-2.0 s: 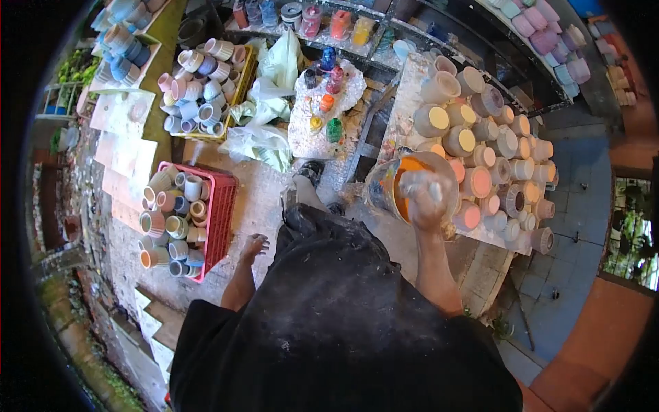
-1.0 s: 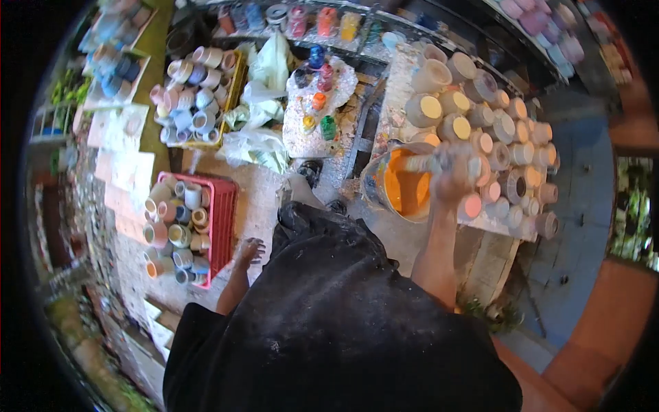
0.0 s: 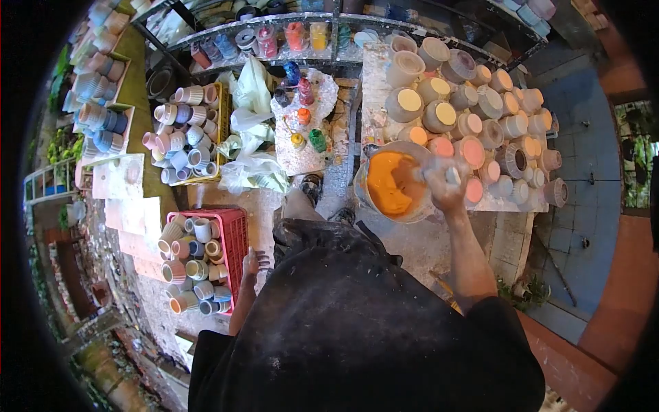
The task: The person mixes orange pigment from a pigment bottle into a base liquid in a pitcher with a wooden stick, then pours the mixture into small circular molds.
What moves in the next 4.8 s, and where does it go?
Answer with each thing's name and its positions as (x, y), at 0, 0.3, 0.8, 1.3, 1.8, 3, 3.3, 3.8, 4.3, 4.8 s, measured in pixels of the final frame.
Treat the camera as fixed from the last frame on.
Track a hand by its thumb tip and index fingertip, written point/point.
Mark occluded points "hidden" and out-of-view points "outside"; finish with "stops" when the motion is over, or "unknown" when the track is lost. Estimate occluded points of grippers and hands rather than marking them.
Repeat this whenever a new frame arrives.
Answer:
wooden stirring stick: (425, 174) (396, 185) (404, 167) (425, 151) (421, 189) (416, 156) (414, 211) (425, 176) (416, 189) (428, 196)
left hand: (249, 246)/(265, 254) (252, 243)/(267, 249) (253, 249)/(266, 254) (261, 243)/(273, 249) (256, 243)/(268, 247) (261, 253)/(267, 256) (271, 257)/(275, 259) (263, 253)/(270, 254) (270, 255)/(275, 256) (271, 260)/(274, 258)
right hand: (425, 172)/(431, 177) (383, 187)/(391, 195) (389, 167)/(404, 175) (424, 156)/(433, 157) (428, 183)/(437, 194) (404, 151)/(409, 157) (400, 215)/(412, 219) (413, 183)/(432, 185) (409, 186)/(419, 198) (419, 198)/(426, 204)

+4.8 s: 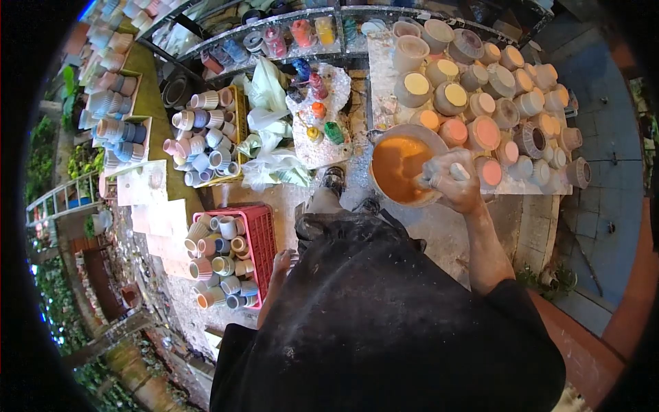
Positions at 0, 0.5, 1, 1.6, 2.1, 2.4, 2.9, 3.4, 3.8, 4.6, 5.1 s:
wooden stirring stick: (432, 177) (440, 150) (397, 159) (396, 155) (394, 104) (399, 144) (416, 158) (412, 151) (415, 118) (423, 160) (406, 151)
left hand: (292, 251)/(296, 250) (281, 232)/(286, 234) (264, 180)/(268, 184) (246, 153)/(249, 158) (264, 127)/(267, 135) (267, 125)/(270, 132) (258, 140)/(260, 145) (255, 144)/(258, 150) (259, 139)/(262, 145) (257, 143)/(260, 149) (257, 135)/(261, 140)
right hand: (423, 180)/(431, 185) (433, 141)/(445, 153) (389, 163)/(392, 172) (400, 163)/(404, 162) (446, 180)/(436, 183) (432, 164)/(436, 164) (415, 154)/(412, 164) (430, 160)/(424, 165) (457, 146)/(449, 161) (440, 168)/(431, 179) (409, 162)/(409, 160)

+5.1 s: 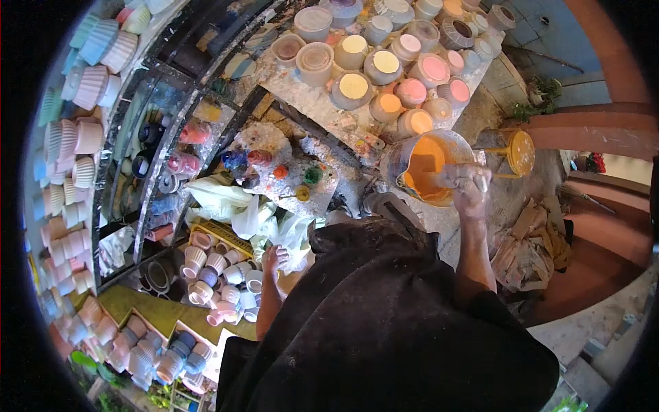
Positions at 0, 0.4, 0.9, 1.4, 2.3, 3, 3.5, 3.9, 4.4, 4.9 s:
wooden stirring stick: (451, 179) (466, 175) (499, 204) (501, 212) (282, 84) (279, 98) stops
clear plastic pitcher: (428, 167) (428, 167) (428, 167) (428, 167) (428, 167) (428, 167) (439, 168) (423, 177) (464, 147) (443, 18)
left hand: (274, 246)/(280, 246) (280, 244)/(284, 244) (277, 239)/(282, 240) (274, 238)/(280, 239) (284, 294)/(290, 291) (280, 264)/(286, 265) (291, 213)/(297, 214) (329, 216)/(331, 218) (325, 132)/(324, 133) (328, 74)/(314, 69)
right hand: (456, 182)/(455, 181) (527, 174)/(520, 180) (553, 218)/(541, 206) (565, 239)/(549, 227) (292, 94)/(290, 98) (292, 203)/(293, 211) (491, 151)/(478, 149) (472, 169)/(467, 169) (523, 152)/(518, 149) (524, 48)/(526, 47)

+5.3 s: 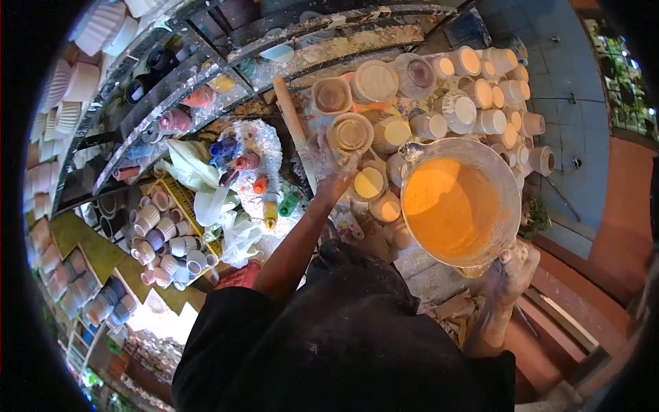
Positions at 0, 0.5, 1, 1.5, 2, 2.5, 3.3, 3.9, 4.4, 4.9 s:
clear plastic pitcher: (459, 204) (447, 174) (438, 171) (435, 170) (436, 170) (435, 168) (435, 166) (441, 168) (444, 150) (412, 104)
left hand: (355, 178)/(348, 161) (357, 156)/(335, 121) (356, 156)/(336, 120) (357, 155)/(335, 119) (358, 156)/(335, 119) (360, 155)/(335, 118) (360, 156)/(334, 117) (356, 157)/(333, 119) (326, 149)/(303, 120) (305, 141)/(297, 125)
right hand: (502, 258)/(511, 244) (492, 225)/(511, 209) (481, 216)/(499, 202) (477, 211)/(496, 198) (477, 209)/(494, 199) (475, 206)/(493, 196) (476, 201)/(491, 195) (486, 206)/(501, 196) (503, 189)/(516, 182) (467, 132)/(480, 131)

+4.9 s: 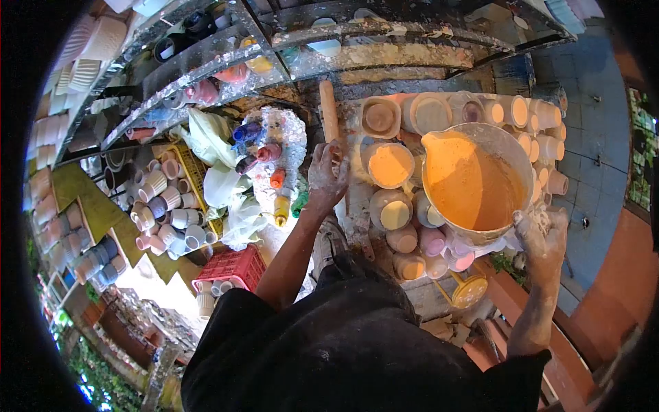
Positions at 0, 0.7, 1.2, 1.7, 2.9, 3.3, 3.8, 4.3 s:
clear plastic pitcher: (478, 180) (478, 176) (480, 178) (491, 176) (509, 182) (497, 172) (491, 167) (491, 166)
left hand: (344, 163)/(340, 143) (285, 198)/(279, 185) (288, 209)/(282, 199) (289, 213)/(282, 203) (373, 142)/(372, 95) (372, 141)/(372, 95) (369, 138)/(372, 93) (368, 137)/(371, 94)
right hand: (516, 223)/(526, 220) (518, 208)/(529, 209) (521, 208)/(533, 210) (538, 209)/(547, 210) (559, 230)/(568, 223) (544, 212)/(557, 208) (537, 203)/(550, 201) (538, 200)/(549, 197)

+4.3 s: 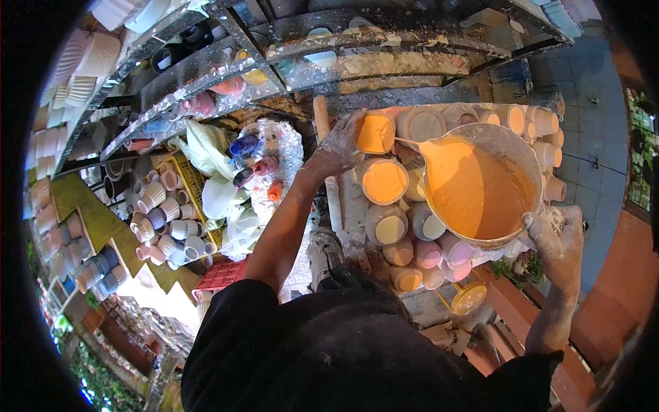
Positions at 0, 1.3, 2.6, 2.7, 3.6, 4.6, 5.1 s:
clear plastic pitcher: (483, 186) (549, 206) (545, 180) (544, 179) (542, 175) (541, 169) (541, 167)
left hand: (362, 154)/(364, 111) (366, 152)/(370, 111) (341, 158)/(334, 127) (321, 167)/(314, 142) (289, 241)/(288, 238) stops
right hand: (530, 221)/(542, 216) (599, 255)/(595, 252) (574, 194)/(578, 199) (572, 194)/(577, 199) (572, 189)/(575, 186) (571, 181)/(576, 187) (569, 178)/(576, 185)

